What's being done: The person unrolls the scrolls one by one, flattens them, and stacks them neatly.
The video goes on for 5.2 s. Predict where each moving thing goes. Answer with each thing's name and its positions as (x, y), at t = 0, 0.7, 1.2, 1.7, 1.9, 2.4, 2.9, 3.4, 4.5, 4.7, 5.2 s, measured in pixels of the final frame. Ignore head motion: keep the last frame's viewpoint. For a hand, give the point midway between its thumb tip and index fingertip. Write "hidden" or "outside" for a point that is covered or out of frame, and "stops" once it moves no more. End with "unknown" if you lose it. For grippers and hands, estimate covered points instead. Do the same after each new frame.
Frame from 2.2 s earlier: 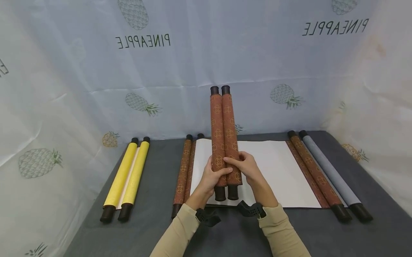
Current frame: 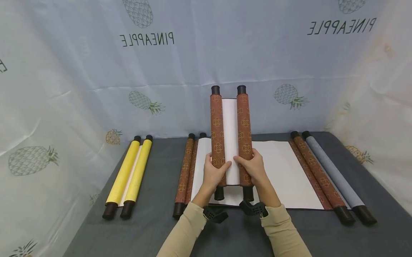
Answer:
left hand: (224, 157) (222, 159) (216, 158) (218, 157) (219, 157) (215, 155) (212, 155) (207, 154) (204, 155) stops
right hand: (239, 154) (246, 153) (248, 153) (248, 153) (246, 153) (250, 154) (251, 152) (253, 154) (252, 153) (253, 154) (259, 153)

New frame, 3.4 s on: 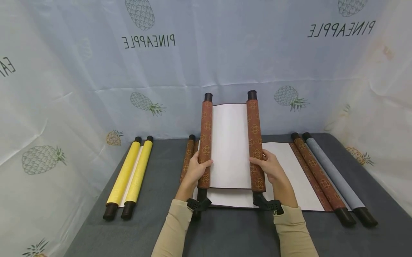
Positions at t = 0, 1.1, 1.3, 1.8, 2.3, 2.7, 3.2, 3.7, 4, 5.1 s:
left hand: (208, 155) (205, 155) (204, 155) (205, 153) (200, 153) (200, 153) (201, 152) (197, 152) (197, 153) (193, 153)
right hand: (253, 155) (252, 154) (254, 155) (259, 154) (259, 153) (262, 152) (261, 152) (264, 153) stops

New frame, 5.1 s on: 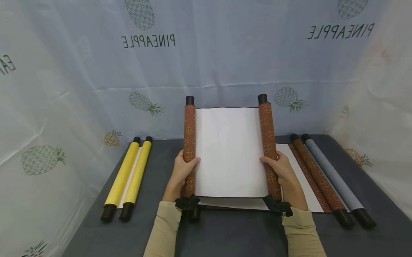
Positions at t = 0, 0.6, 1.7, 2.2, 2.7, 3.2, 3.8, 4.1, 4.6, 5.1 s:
left hand: (193, 154) (192, 156) (184, 154) stops
right hand: (267, 155) (270, 156) (273, 155) (277, 155) (279, 155) (285, 153) (286, 154) (286, 153) (290, 154) (290, 154)

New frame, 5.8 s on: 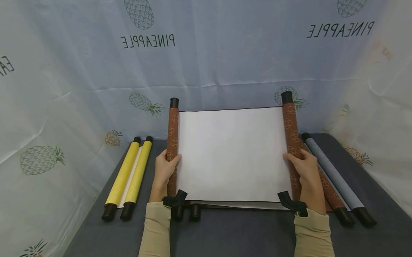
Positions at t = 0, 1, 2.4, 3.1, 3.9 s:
left hand: (177, 154) (171, 155) (167, 155) stops
right hand: (298, 152) (301, 153) (301, 153) (308, 151) (308, 156)

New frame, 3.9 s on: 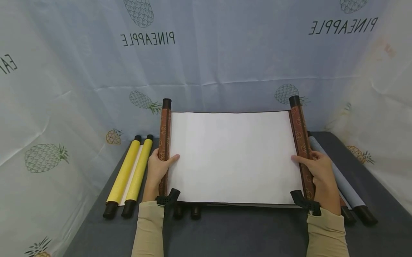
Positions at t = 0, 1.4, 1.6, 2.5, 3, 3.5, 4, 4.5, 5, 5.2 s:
brown patterned scroll with black ends: (232, 158) (231, 157) (230, 156) (232, 157) (233, 158) (232, 161) (231, 166) (230, 168) (230, 169) (233, 170)
left hand: (168, 152) (159, 149) (159, 148) (156, 147) (157, 148) (157, 151) (160, 155) (160, 156) (162, 158) (165, 158)
right hand: (308, 154) (313, 153) (314, 153) (315, 155) (315, 155) (314, 156) (308, 158) (302, 163) (302, 165) (305, 166)

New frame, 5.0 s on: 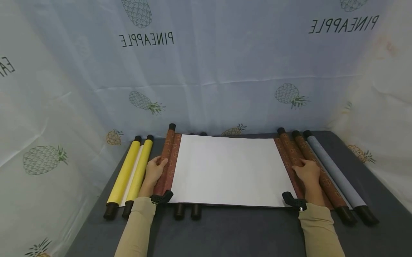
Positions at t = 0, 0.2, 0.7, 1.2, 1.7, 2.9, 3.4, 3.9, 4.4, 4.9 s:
left hand: (161, 159) (165, 158) (169, 162) (171, 163) (170, 164) (132, 166) (118, 180) (126, 191) (131, 192) (131, 191)
right hand: (303, 165) (306, 165) (308, 167) (306, 167) (306, 167) (210, 178) (174, 195) (174, 198) (186, 188) (189, 185)

